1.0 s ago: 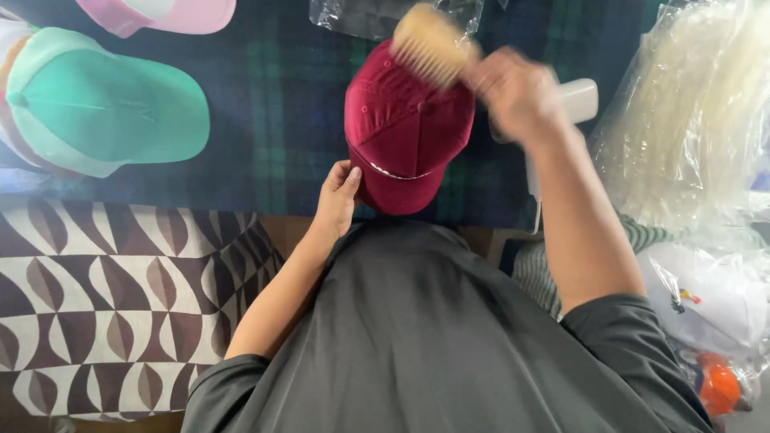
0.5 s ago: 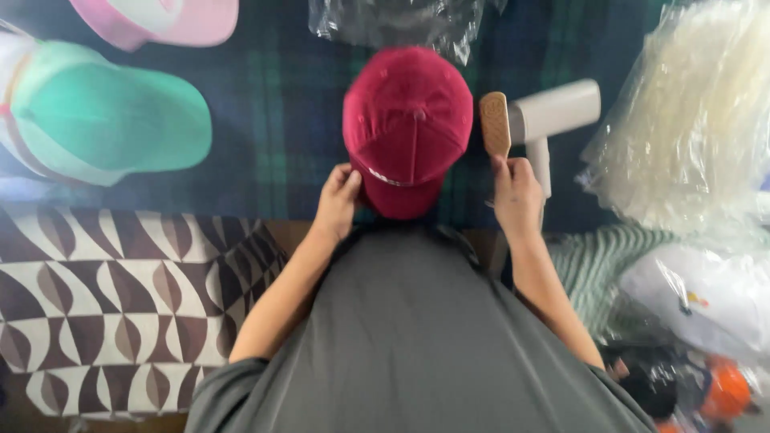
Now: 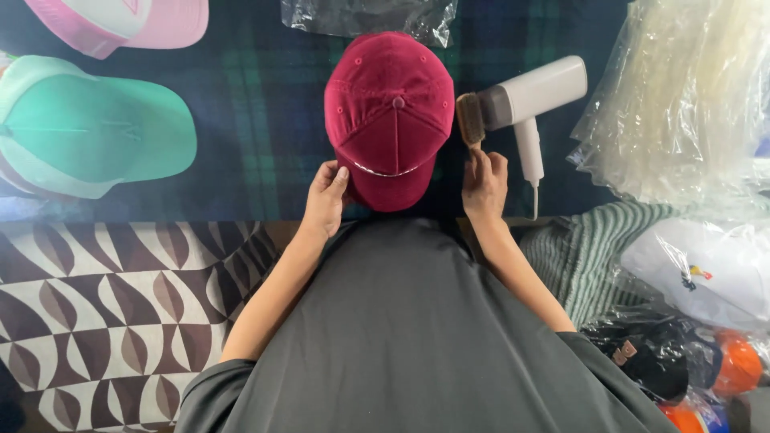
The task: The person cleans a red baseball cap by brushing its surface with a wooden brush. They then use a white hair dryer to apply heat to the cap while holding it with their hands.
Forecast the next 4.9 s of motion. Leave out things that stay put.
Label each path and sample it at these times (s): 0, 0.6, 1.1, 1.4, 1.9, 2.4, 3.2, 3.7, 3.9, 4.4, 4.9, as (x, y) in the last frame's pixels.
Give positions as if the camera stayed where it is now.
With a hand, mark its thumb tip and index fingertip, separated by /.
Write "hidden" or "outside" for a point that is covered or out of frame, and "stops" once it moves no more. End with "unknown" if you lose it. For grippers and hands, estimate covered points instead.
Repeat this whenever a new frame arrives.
red baseball cap: (389, 120) (391, 119) (392, 122) (394, 123) (392, 122) (386, 118) (385, 125) (384, 129) (384, 135) stops
wooden brush: (472, 130) (467, 148) stops
white hair dryer: (531, 97) (531, 97) (531, 97) (531, 97) (531, 97) (532, 94) (326, 121) outside outside outside outside
left hand: (346, 168)/(349, 166) (343, 49)/(364, 41) (342, 34)/(373, 44) (326, 67)/(343, 50) (322, 71)/(344, 59) (285, 140)/(278, 122) (425, 173)/(400, 127) (320, 64)/(285, 25) (358, 83)/(329, 38) (372, 66)/(327, 23) (378, 52)/(351, 16)
right hand: (469, 164)/(477, 150) (448, 55)/(420, 41) (450, 49)/(415, 44) (464, 67)/(434, 49) (464, 88)/(441, 78) (516, 152)/(557, 124) (382, 204)/(392, 172) (397, 118)/(443, 73) (394, 118)/(454, 76) (391, 121)/(462, 76) (391, 124)/(461, 85)

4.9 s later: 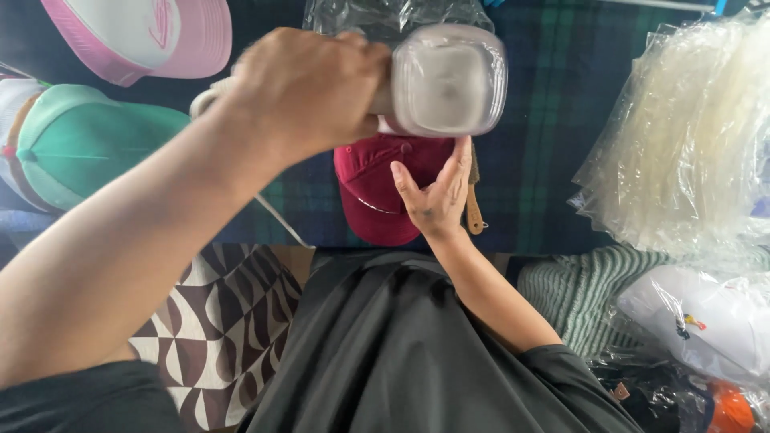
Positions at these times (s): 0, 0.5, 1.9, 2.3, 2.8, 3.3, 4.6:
white hair dryer: (440, 82) (457, 89) (295, 49) (456, 70) (324, 33) (365, 29) (303, 106)
left hand: (389, 111)/(365, 75) (399, 106)/(380, 72) (293, 110)/(287, 95) (406, 113)/(383, 72) (308, 53)/(293, 53) (344, 93)/(321, 58) (316, 166)/(284, 137)
right hand: (396, 165)/(465, 136) (394, 163)/(435, 154) (397, 165)/(468, 117) (399, 165)/(469, 125) (396, 167)/(467, 118) (398, 163)/(465, 118) (394, 167)/(443, 117)

